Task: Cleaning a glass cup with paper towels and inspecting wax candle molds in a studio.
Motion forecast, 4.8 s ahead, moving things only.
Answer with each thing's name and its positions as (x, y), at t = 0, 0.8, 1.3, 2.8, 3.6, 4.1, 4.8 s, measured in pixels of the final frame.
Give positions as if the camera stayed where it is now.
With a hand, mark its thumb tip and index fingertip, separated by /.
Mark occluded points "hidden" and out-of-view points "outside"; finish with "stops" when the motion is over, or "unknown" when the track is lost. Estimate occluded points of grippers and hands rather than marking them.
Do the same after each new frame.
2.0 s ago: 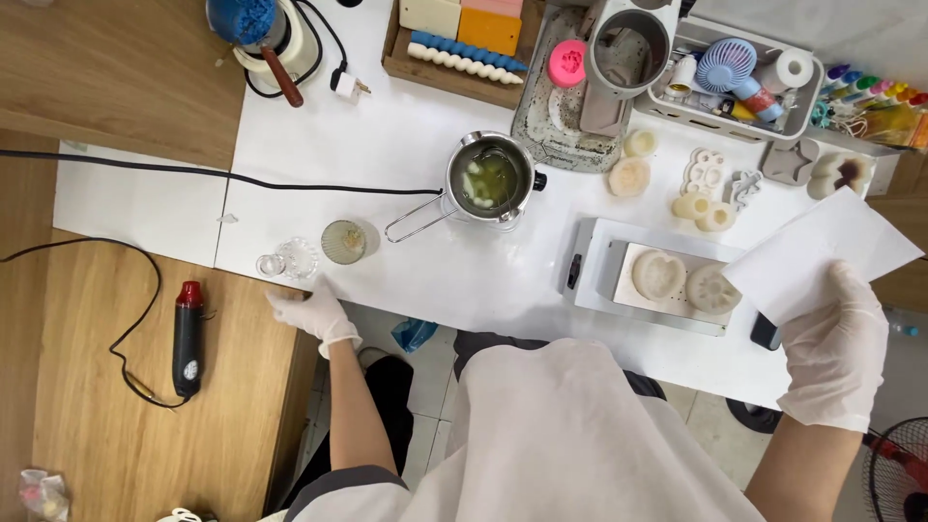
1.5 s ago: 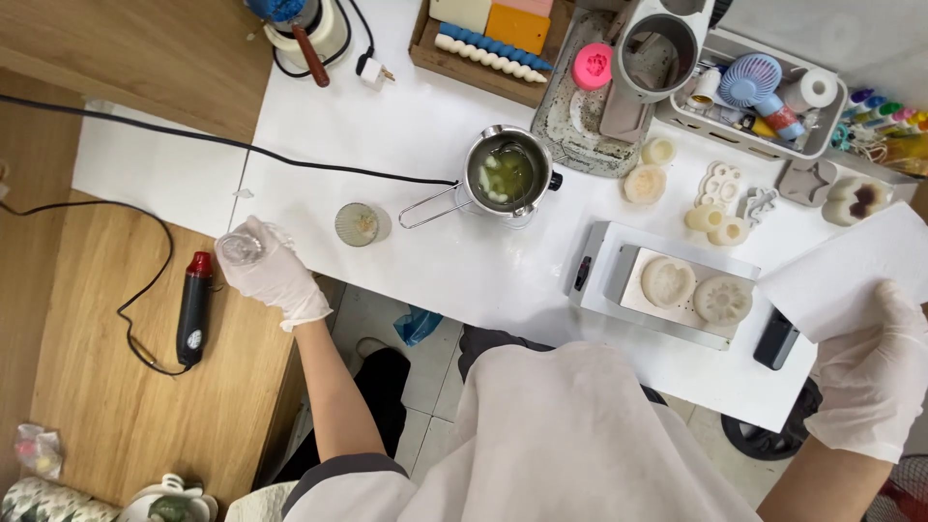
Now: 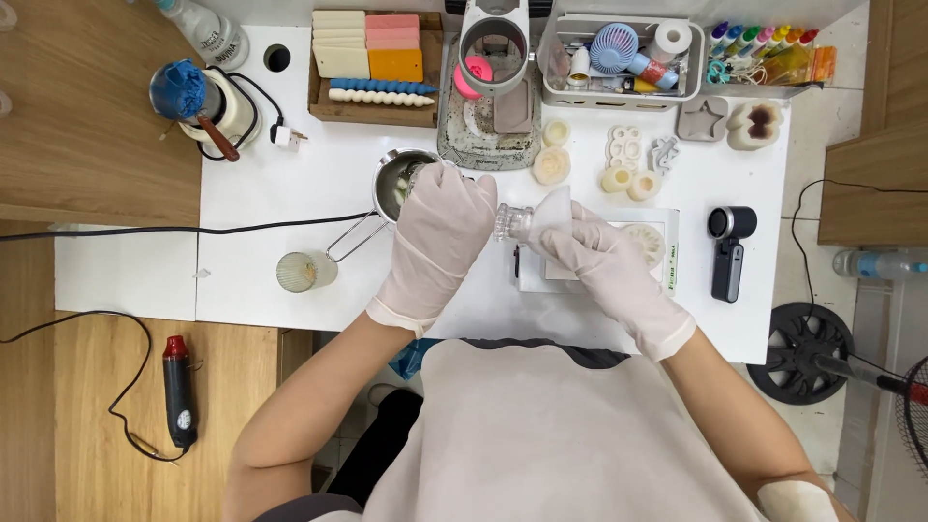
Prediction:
clear glass candle holder: (490, 218) (461, 207) (482, 246) (503, 245) (514, 266) (501, 288) (511, 263)
white paper towel: (552, 220) (559, 231) (604, 238) (562, 250) (581, 255) (575, 262) (578, 250)
left hand: (462, 196)/(465, 203) (467, 207)/(450, 200) (495, 226)/(478, 230) (505, 250)/(480, 243) (527, 290)/(498, 272) (529, 303)/(506, 304) (530, 282)/(519, 249)
right hand: (548, 244)/(532, 237) (598, 223)/(569, 219) (624, 237)/(623, 217) (580, 262)/(541, 232) (603, 267)/(553, 238) (577, 275)/(542, 245) (618, 279)/(563, 262)

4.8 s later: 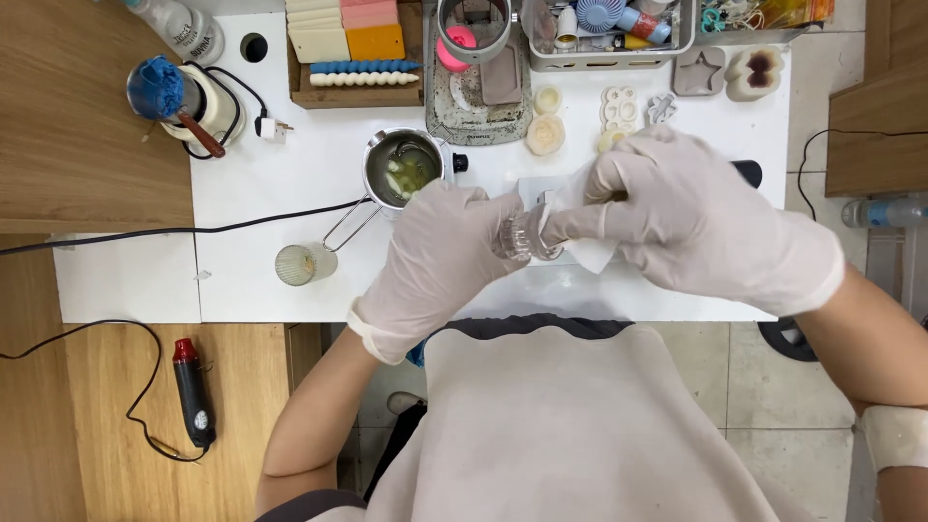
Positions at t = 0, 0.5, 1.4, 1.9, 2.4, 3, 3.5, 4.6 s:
clear glass candle holder: (508, 236) (508, 254) (495, 244) (522, 260) (500, 252) (480, 251) (479, 228) (467, 217)
white paper towel: (577, 218) (695, 209) (603, 210) (611, 224) (643, 172) (519, 216) (540, 172) (513, 196)
left hand: (529, 255)/(516, 221) (545, 238)/(519, 226) (564, 258)/(551, 221) (551, 278)/(543, 251) (544, 248)/(517, 237) (505, 237)/(491, 184) (504, 229)/(475, 204) (479, 206)/(459, 195)
right hand: (622, 247)/(562, 232) (760, 215)/(699, 171) (618, 199)/(601, 175) (651, 218)/(729, 55) (657, 176)/(665, 158) (540, 267)/(530, 245) (567, 237)/(512, 224) (561, 231)/(496, 214)

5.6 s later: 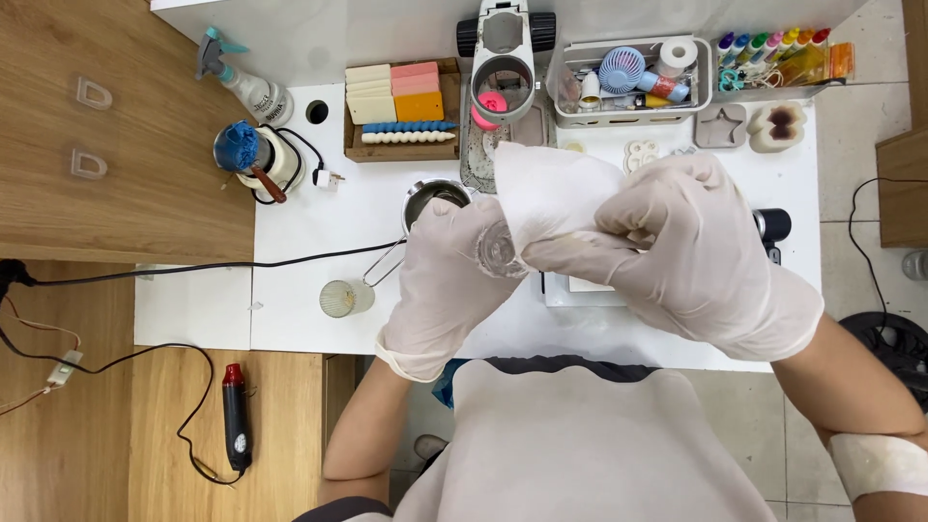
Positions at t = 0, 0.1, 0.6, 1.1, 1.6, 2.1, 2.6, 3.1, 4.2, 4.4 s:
clear glass candle holder: (494, 249) (497, 264) (467, 238) (479, 229) (482, 322) (481, 254) (479, 282) (534, 316) (497, 278) (448, 255)
white paper towel: (554, 191) (535, 197) (510, 238) (545, 293) (518, 245) (567, 289) (573, 285) (601, 321) (737, 250) (737, 233)
left hand: (533, 246)/(521, 220) (541, 254)/(531, 217) (502, 228)/(472, 227) (496, 208)/(475, 214) (520, 363)/(511, 354) (497, 254)/(479, 261) (535, 276)/(514, 289) (586, 300)/(553, 302) (505, 280)/(520, 264) (467, 261)/(470, 240)
right hand: (568, 265)/(602, 251) (551, 270)/(610, 239) (547, 276)/(508, 257) (567, 259)/(538, 239) (555, 303)/(571, 266) (579, 264)/(547, 246) (602, 273)/(587, 231) (605, 306)/(594, 277) (747, 229)/(737, 215) (753, 213)/(746, 206)

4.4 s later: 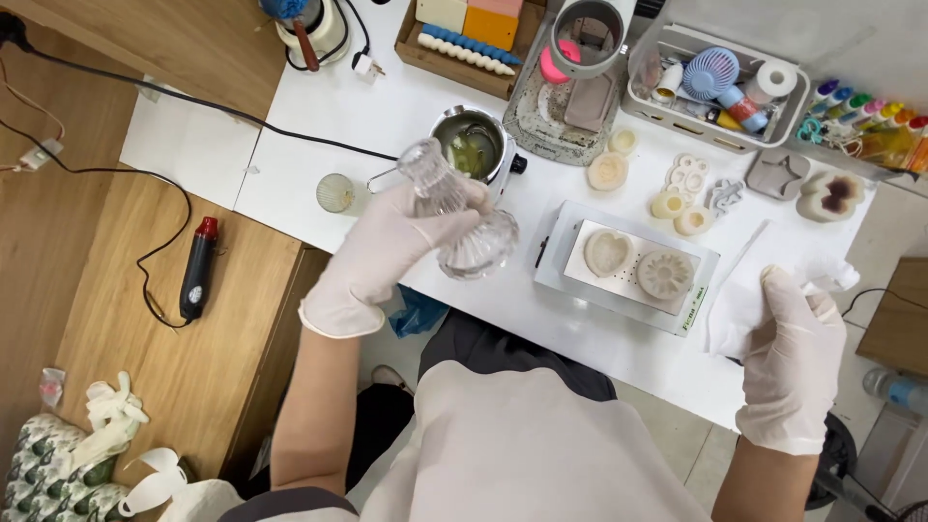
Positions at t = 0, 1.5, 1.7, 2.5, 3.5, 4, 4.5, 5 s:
clear glass candle holder: (455, 207) (406, 2) outside outside stops
white paper towel: (751, 293) hidden (725, 382) (680, 345) (659, 327) (673, 329) (623, 251) (522, 193)
white spiral taper candle: (464, 57) (464, 57) (464, 57) (478, 69) (440, 26) outside outside (466, 138)
left hand: (472, 220)/(483, 199) (419, 12)/(417, 2) (406, 10)/outside (457, 56)/(457, 56) (420, 32)/(427, 58) (379, 2)/(402, 28) (373, 40)/(418, 73) (422, 177)/(462, 226)

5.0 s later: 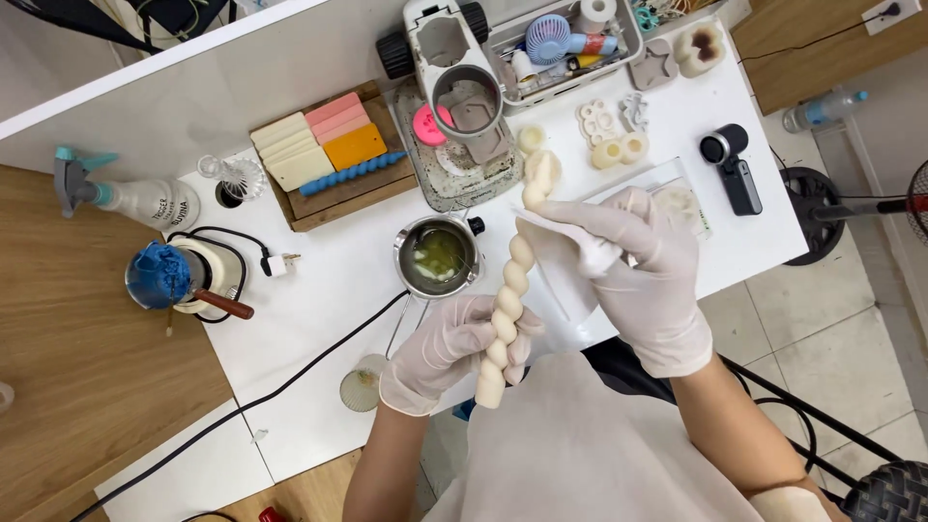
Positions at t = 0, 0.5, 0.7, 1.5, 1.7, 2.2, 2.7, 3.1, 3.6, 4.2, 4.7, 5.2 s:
white paper towel: (568, 264) (657, 285) (679, 307) (611, 335) (605, 314) (601, 314) (589, 302) (589, 306) (601, 311) (605, 291) (673, 299) (703, 312)
white spiral taper candle: (515, 278) (588, 283) (587, 267) (146, 243) (115, 174) (157, 132) (159, 136) (155, 130) (146, 175) stops
left hand: (481, 331)/(531, 328) (586, 350)/(588, 311) (588, 338)/(582, 297) (225, 224)/(203, 220) (174, 168)/(155, 168) (199, 141)/(175, 137) (202, 145)/(184, 146) (205, 144)/(173, 141) (271, 254)/(209, 250) (603, 318)/(578, 288) (667, 313)/(662, 314) (694, 320)/(688, 315)
right hand: (583, 234)/(561, 205) (661, 265)/(650, 237) (680, 279)/(671, 247) (618, 330)/(569, 325) (603, 313)/(577, 297) (605, 321)/(576, 298) (593, 310)/(573, 281) (593, 307)/(576, 280) (595, 304)/(575, 280) (603, 263)/(587, 265) (680, 263)/(665, 261) (731, 307)/(692, 284)

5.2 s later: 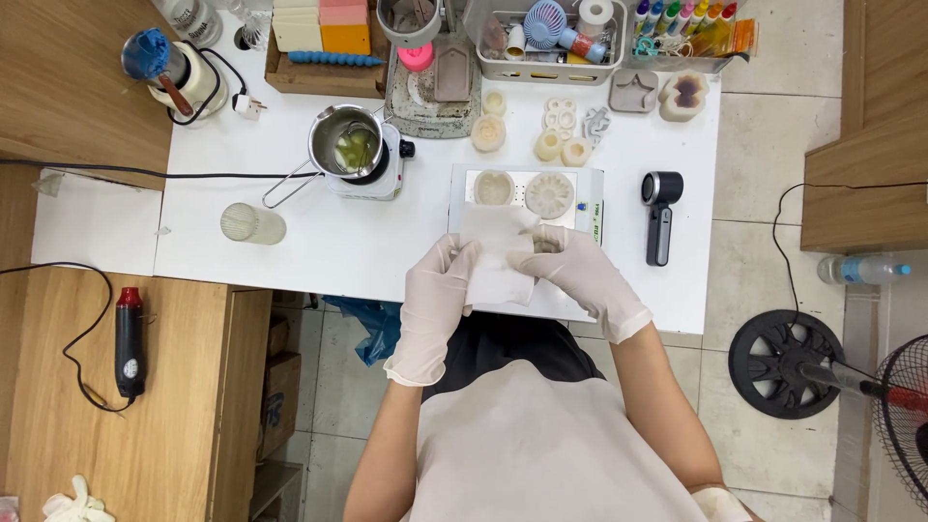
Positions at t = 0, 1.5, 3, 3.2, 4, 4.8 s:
white paper towel: (496, 255) (393, 176) (405, 182) (411, 177) (406, 170) (396, 172)
left hand: (475, 247)/(483, 251) (382, 195)/(380, 180) (388, 161)/(391, 169) (392, 158)/(397, 158) (378, 161)/(393, 154) (387, 176)/(387, 142)
right hand: (515, 259)/(513, 239) (408, 173)/(413, 149) (401, 128)/(410, 152) (413, 118)/(414, 137) (435, 168)/(420, 157) (417, 153)/(418, 168)

